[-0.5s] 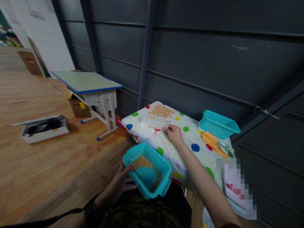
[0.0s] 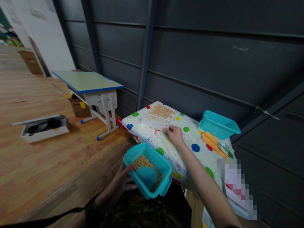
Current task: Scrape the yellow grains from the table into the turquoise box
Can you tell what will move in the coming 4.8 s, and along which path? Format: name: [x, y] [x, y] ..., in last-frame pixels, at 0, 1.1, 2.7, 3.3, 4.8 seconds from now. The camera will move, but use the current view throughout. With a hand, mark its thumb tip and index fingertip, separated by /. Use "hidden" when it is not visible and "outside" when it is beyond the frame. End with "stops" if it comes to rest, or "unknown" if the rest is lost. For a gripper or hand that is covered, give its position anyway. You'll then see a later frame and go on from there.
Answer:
turquoise box with yellow grains: [148, 170] [149, 171] [149, 169] [147, 165] [145, 164]
white slotted plastic scraper: [156, 122] [157, 124] [162, 130] [170, 140] [165, 138]
right hand: [164, 129]/[166, 132] [163, 128]/[170, 134] [168, 134]/[172, 140] [178, 146]/[181, 157] [173, 145]/[176, 158]

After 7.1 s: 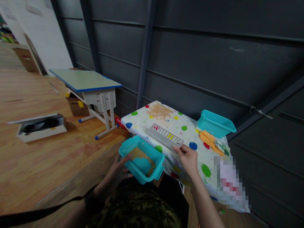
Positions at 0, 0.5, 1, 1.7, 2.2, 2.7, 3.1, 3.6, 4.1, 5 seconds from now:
white slotted plastic scraper: [164, 137] [180, 128] [179, 130] [179, 133] [178, 132] [176, 137] [169, 151] [186, 128] [180, 128] [156, 122]
right hand: [173, 143]/[173, 151] [186, 133]/[186, 140] [185, 135]/[188, 146] [186, 140]/[188, 150] [186, 138]/[187, 147] [184, 143]/[186, 152] [178, 158]/[180, 169] [187, 136]/[189, 143] [178, 136]/[180, 138] [157, 132]/[156, 135]

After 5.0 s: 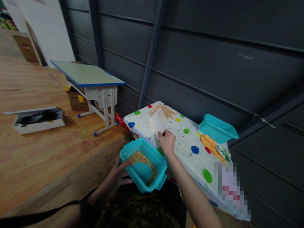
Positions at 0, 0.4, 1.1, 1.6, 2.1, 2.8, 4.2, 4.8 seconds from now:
white slotted plastic scraper: [159, 123] [153, 119] [164, 128] [155, 116] [158, 112] [154, 118] [148, 116] [153, 116]
right hand: [159, 133]/[158, 137] [153, 129]/[151, 132] [167, 124]/[172, 125] [157, 121]/[165, 120] [160, 119]/[165, 122] [159, 129]/[156, 133] [152, 128]/[150, 130] [158, 128]/[156, 131]

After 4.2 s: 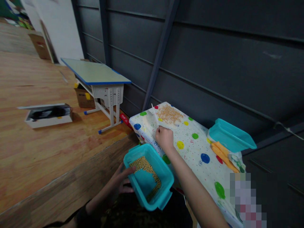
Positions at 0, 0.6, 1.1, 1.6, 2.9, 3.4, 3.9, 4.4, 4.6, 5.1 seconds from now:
white slotted plastic scraper: [155, 118] [160, 119] [154, 119] [153, 117] [160, 120] [164, 118] [149, 117] [150, 115] [148, 117] [152, 116]
right hand: [159, 130]/[156, 133] [165, 131]/[162, 134] [158, 133]/[156, 135] [157, 130]/[155, 132] [162, 126]/[170, 130] [167, 128]/[165, 132] [155, 131]/[153, 133] [156, 127]/[154, 130] [155, 129]/[152, 132] [159, 128]/[157, 130]

